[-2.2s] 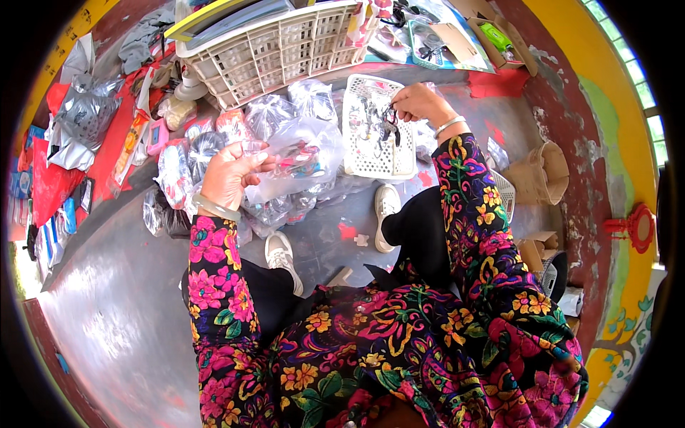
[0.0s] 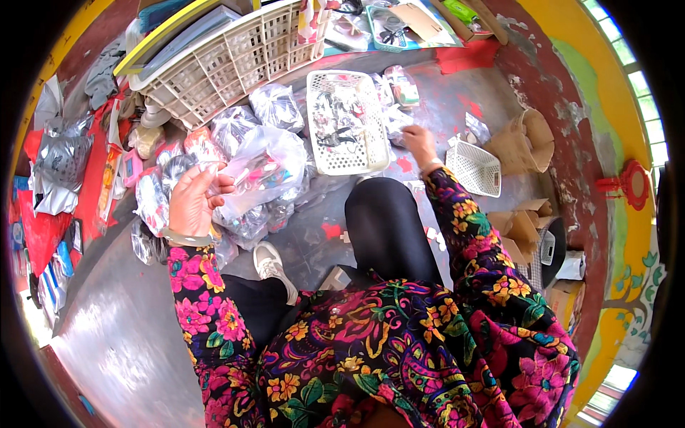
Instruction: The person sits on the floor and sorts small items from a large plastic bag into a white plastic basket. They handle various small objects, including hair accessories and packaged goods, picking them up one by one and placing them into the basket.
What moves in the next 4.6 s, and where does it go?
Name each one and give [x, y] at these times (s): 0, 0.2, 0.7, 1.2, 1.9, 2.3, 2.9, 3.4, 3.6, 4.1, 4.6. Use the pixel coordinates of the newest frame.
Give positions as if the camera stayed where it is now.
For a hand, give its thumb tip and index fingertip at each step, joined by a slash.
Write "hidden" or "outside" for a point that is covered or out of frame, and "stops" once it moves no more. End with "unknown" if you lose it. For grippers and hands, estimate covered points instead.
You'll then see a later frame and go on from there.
translucent plastic bag of hair accessories: [262, 169] [268, 164] [268, 166] [269, 166] [260, 177] [257, 188] [259, 197] [256, 178] [258, 171] stops
black hair clip: [333, 139] [342, 134] [338, 134] [419, 147] [246, 277] [98, 379] [99, 384] hidden hidden hidden hidden
left hand: [212, 165]/[222, 162] [214, 164]/[226, 163] [217, 167]/[228, 166] [219, 163]/[229, 162] [227, 164]/[238, 165] [224, 163]/[233, 163] [233, 160]/[240, 163] [226, 161]/[236, 160] [214, 168]/[224, 168] [206, 167]/[223, 165] [202, 174]/[220, 173]
right hand: [409, 137]/[407, 134] [356, 135]/[353, 125] [349, 144]/[352, 139] [412, 137]/[411, 139] [350, 161]/[351, 154] [172, 193]/[175, 190] [162, 250]/[168, 248] [297, 69]/[292, 84] [340, 63]/[332, 71] [359, 135]/[362, 130] [342, 135]/[350, 142]

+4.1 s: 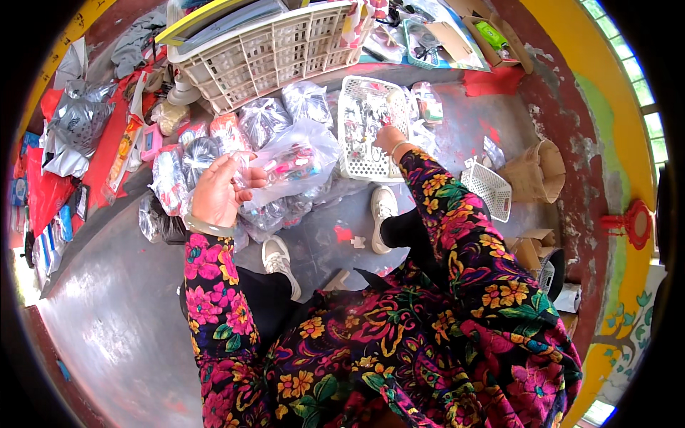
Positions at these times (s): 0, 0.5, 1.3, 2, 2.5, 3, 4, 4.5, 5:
translucent plastic bag of hair accessories: [293, 162] [289, 163] [282, 166] [266, 183] [281, 180] [285, 168] [285, 170] [281, 180] [275, 157]
gold metal hair clip: hidden [361, 145] [336, 100] [266, 171] hidden hidden hidden hidden hidden
brown hair clip: hidden hidden hidden hidden hidden hidden [358, 111] [274, 160] [266, 174]
left hand: [234, 155]/[251, 156] [229, 161]/[246, 163] [232, 165]/[246, 164] [233, 173]/[243, 169] [242, 170]/[255, 167] [232, 165]/[247, 157] [236, 160]/[250, 157] [229, 166]/[244, 157] [223, 163]/[239, 155]
right hand: [376, 144]/[379, 140] [359, 142]/[366, 150] [356, 105]/[357, 105] [285, 165]/[283, 160] [294, 150]/[290, 148] [377, 120]/[377, 117] [360, 111]/[359, 110] [290, 154]/[281, 152] [280, 178]/[277, 176]

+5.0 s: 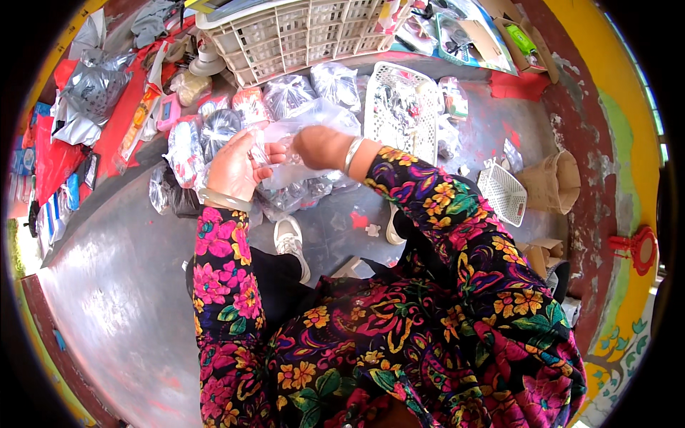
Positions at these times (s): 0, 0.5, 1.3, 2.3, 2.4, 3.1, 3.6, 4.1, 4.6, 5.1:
translucent plastic bag of hair accessories: [305, 131] [315, 142] [314, 145] [310, 146] [313, 141] [296, 159] [307, 146] stops
dark red hair clip: hidden hidden hidden [394, 137] [401, 131] [297, 144] hidden hidden hidden hidden
small silver hair clip: hidden hidden hidden hidden hidden hidden hidden hidden [394, 150] [366, 76]
left hand: [250, 130]/[267, 125] [255, 131]/[268, 123] [259, 131]/[270, 124] [251, 137]/[263, 129] [255, 135]/[269, 126] [248, 144]/[263, 139] [250, 143]/[266, 136] [255, 138]/[268, 130] stops
right hand: [305, 153]/[302, 151] [404, 85]/[403, 88] [395, 133]/[404, 138] [392, 131]/[397, 137] [400, 125]/[404, 133] [310, 136]/[305, 136] [337, 72]/[333, 70] [400, 142]/[408, 139] [394, 151]/[401, 147] [375, 84]/[371, 75]

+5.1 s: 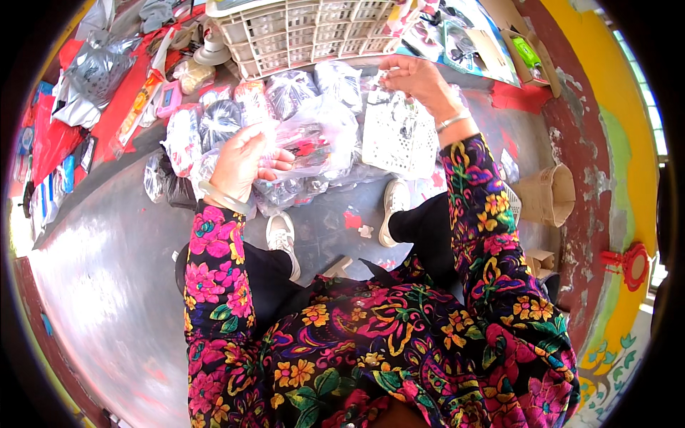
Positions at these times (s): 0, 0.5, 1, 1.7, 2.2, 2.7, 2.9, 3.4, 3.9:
translucent plastic bag of hair accessories: [314, 139] [308, 150] [320, 144] [326, 142] [317, 144] [315, 144] [302, 149] [317, 144] [314, 144]
small silver hair clip: [379, 77] [310, 137] hidden hidden hidden hidden hidden hidden hidden
long bronze hair clip: hidden hidden hidden hidden [397, 142] [320, 119] [298, 134] hidden hidden
right hand: [387, 86]/[383, 77] [319, 137]/[315, 136] [374, 97]/[372, 101] [395, 160]/[404, 147] [411, 140]/[411, 138] [343, 111]/[339, 112] [308, 133]/[305, 133] [359, 72]/[352, 76] [387, 151]/[397, 150]

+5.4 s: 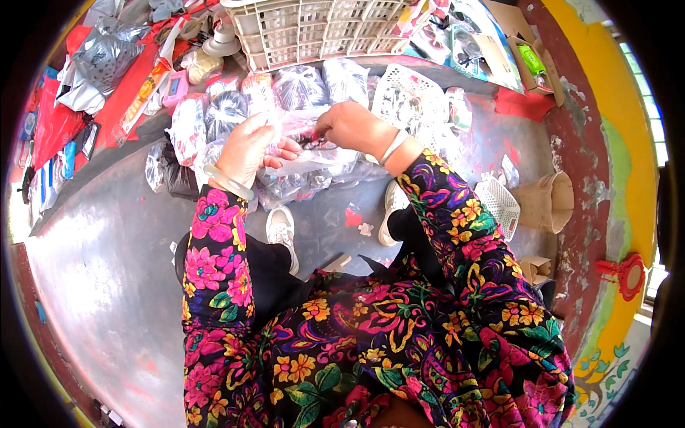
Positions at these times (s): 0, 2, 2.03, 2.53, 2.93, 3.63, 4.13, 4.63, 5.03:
translucent plastic bag of hair accessories: [312, 148] [332, 132] [331, 133] [331, 135] [321, 139] [318, 141] [318, 148] [323, 141] [333, 138]
pale slim hair clip: hidden hidden hidden [389, 136] [345, 103] [340, 119] hidden hidden hidden
left hand: [273, 123]/[284, 115] [277, 121]/[287, 114] [275, 121]/[286, 115] [278, 121]/[289, 116] [287, 129]/[296, 124] [282, 127]/[294, 127] [286, 124]/[296, 122] [284, 133]/[287, 130] [282, 126]/[285, 136]
right hand: [328, 132]/[318, 132] [382, 146]/[388, 145] [381, 145]/[387, 144] [386, 135]/[391, 141] [362, 99]/[350, 92] [356, 125]/[339, 123] [337, 141]/[327, 137] [419, 87]/[416, 89] [416, 129]/[420, 130]

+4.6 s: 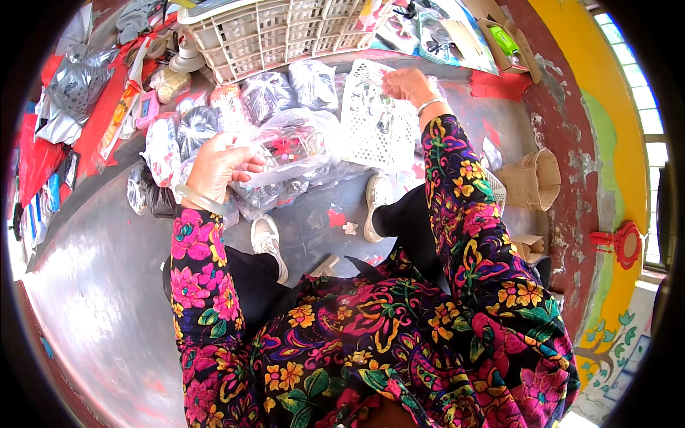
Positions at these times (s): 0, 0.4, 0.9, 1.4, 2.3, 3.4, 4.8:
translucent plastic bag of hair accessories: [291, 147] [301, 143] [299, 145] [290, 146] [291, 146] [300, 142] [286, 133]
ornate metal hair clip: hidden hidden [381, 126] [374, 94] hidden hidden hidden
left hand: [251, 144]/[255, 140] [248, 137]/[253, 147] [246, 134]/[255, 143] [241, 132]/[253, 140] [237, 129]/[254, 136] [241, 127]/[257, 136] [229, 130]/[243, 133]
right hand: [389, 80]/[386, 82] [391, 122]/[396, 122] [388, 124]/[393, 128] [381, 96]/[378, 98] [346, 71]/[340, 73] [371, 111]/[380, 104] [255, 152]/[254, 148]

